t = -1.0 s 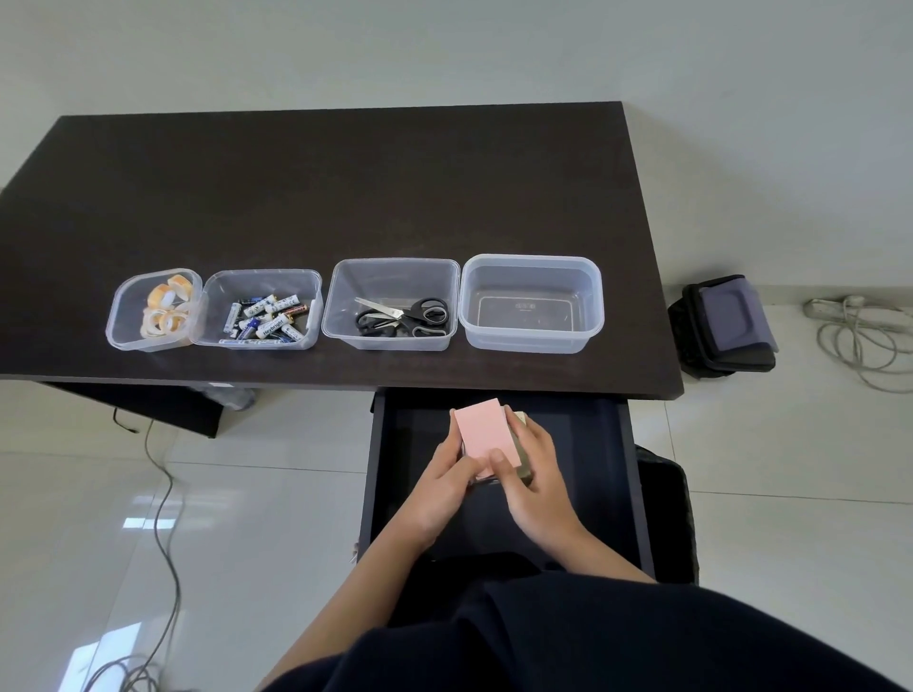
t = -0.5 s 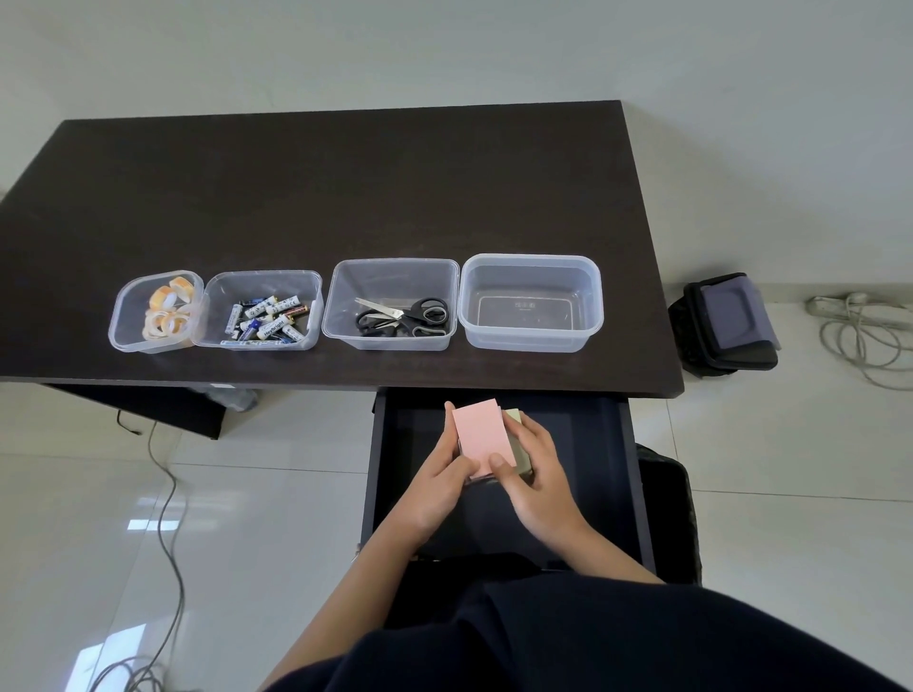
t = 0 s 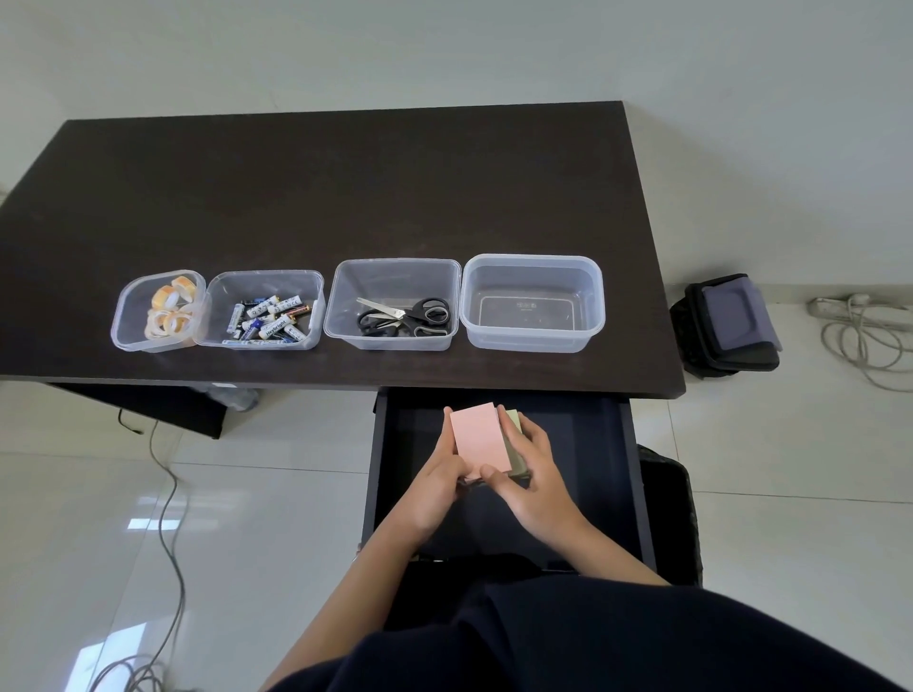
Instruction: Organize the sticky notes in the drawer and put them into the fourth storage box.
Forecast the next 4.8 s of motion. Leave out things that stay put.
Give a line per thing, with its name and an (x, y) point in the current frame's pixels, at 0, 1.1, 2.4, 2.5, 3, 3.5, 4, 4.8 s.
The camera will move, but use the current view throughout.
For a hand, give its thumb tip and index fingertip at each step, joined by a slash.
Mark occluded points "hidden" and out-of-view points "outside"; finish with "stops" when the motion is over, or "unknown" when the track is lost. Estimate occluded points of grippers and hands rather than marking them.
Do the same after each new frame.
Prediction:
stack of pink and green sticky notes: (486, 441) (485, 446) (520, 266) (515, 272) (496, 297) stops
left hand: (478, 471)/(464, 406) (471, 472)/(450, 402) (475, 274)/(461, 241) (467, 289)/(451, 264) (463, 309)/(457, 282) stops
right hand: (483, 468)/(499, 410) (477, 475)/(494, 408) (522, 254)/(532, 232) (516, 261)/(526, 240) (489, 291)/(499, 272) (513, 299)/(523, 280) (518, 294)/(518, 295) (511, 323)/(515, 298)

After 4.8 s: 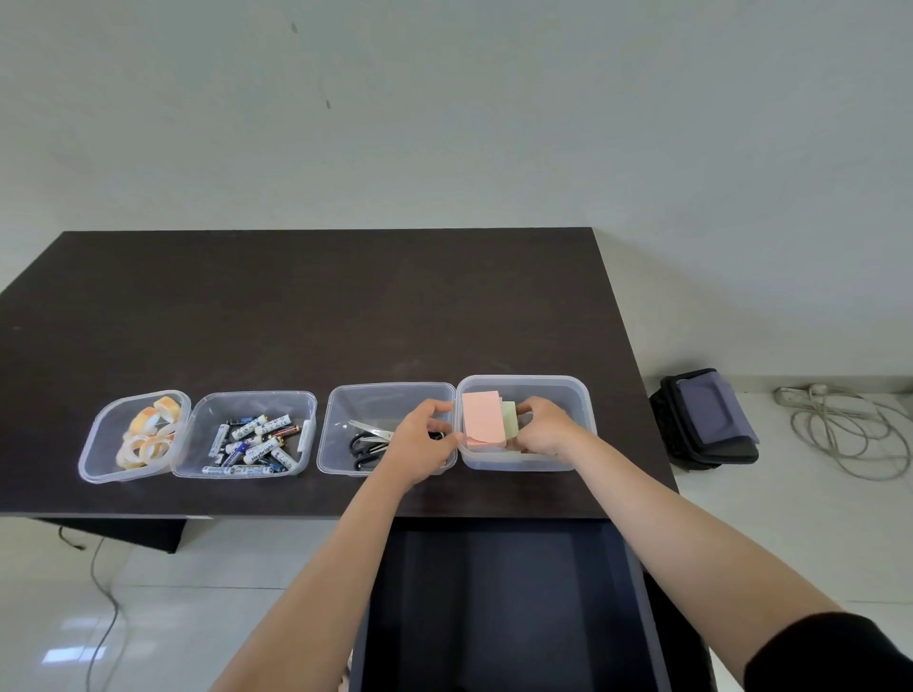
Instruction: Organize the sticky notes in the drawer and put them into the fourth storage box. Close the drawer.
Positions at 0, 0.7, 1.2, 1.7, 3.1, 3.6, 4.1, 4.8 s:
black desk drawer: (505, 616) (505, 616) (505, 616) (505, 616) (509, 613) (504, 561) (502, 535) (491, 526)
left hand: (459, 435)/(449, 404) (459, 434)/(450, 404) (459, 434)/(450, 404) (457, 432)/(447, 404) outside (385, 640)/(355, 612) (400, 523)/(389, 547) (419, 517)/(392, 510)
right hand: (508, 445)/(509, 417) (502, 414)/(497, 391) (492, 435)/(496, 390) (489, 436)/(496, 397) outside (482, 653)/(565, 642) (479, 556)/(554, 546) (481, 524)/(521, 523)

